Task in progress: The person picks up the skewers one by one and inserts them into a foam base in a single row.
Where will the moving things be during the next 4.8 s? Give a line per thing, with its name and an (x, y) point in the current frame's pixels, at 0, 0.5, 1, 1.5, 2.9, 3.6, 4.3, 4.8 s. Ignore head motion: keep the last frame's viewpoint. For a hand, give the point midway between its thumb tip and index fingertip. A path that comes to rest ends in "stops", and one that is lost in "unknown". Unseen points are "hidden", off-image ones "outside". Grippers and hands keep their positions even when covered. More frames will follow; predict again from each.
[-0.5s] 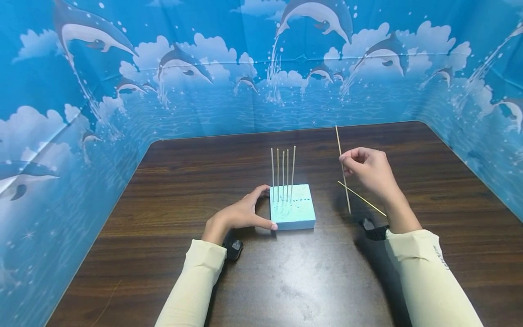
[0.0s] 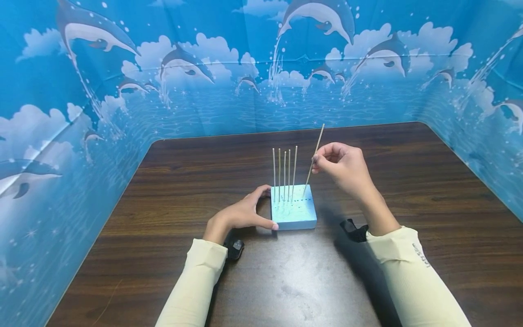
thin wooden skewer: (314, 160) (304, 164) (304, 164) (302, 169) (301, 174) stops
right hand: (310, 159) (300, 163) (301, 164) (299, 169) (313, 171) (347, 180) (354, 192) (355, 196)

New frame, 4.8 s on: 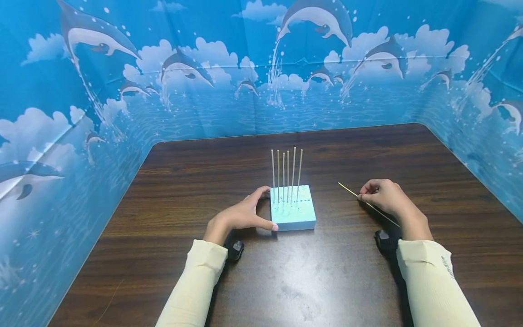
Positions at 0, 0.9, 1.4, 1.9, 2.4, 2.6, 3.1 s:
thin wooden skewer: (372, 206) (371, 205) (340, 169) (305, 155) (291, 158) (288, 158) (290, 169)
right hand: (354, 197) (355, 199) (339, 164) (314, 161) (305, 163) (304, 163) (301, 176)

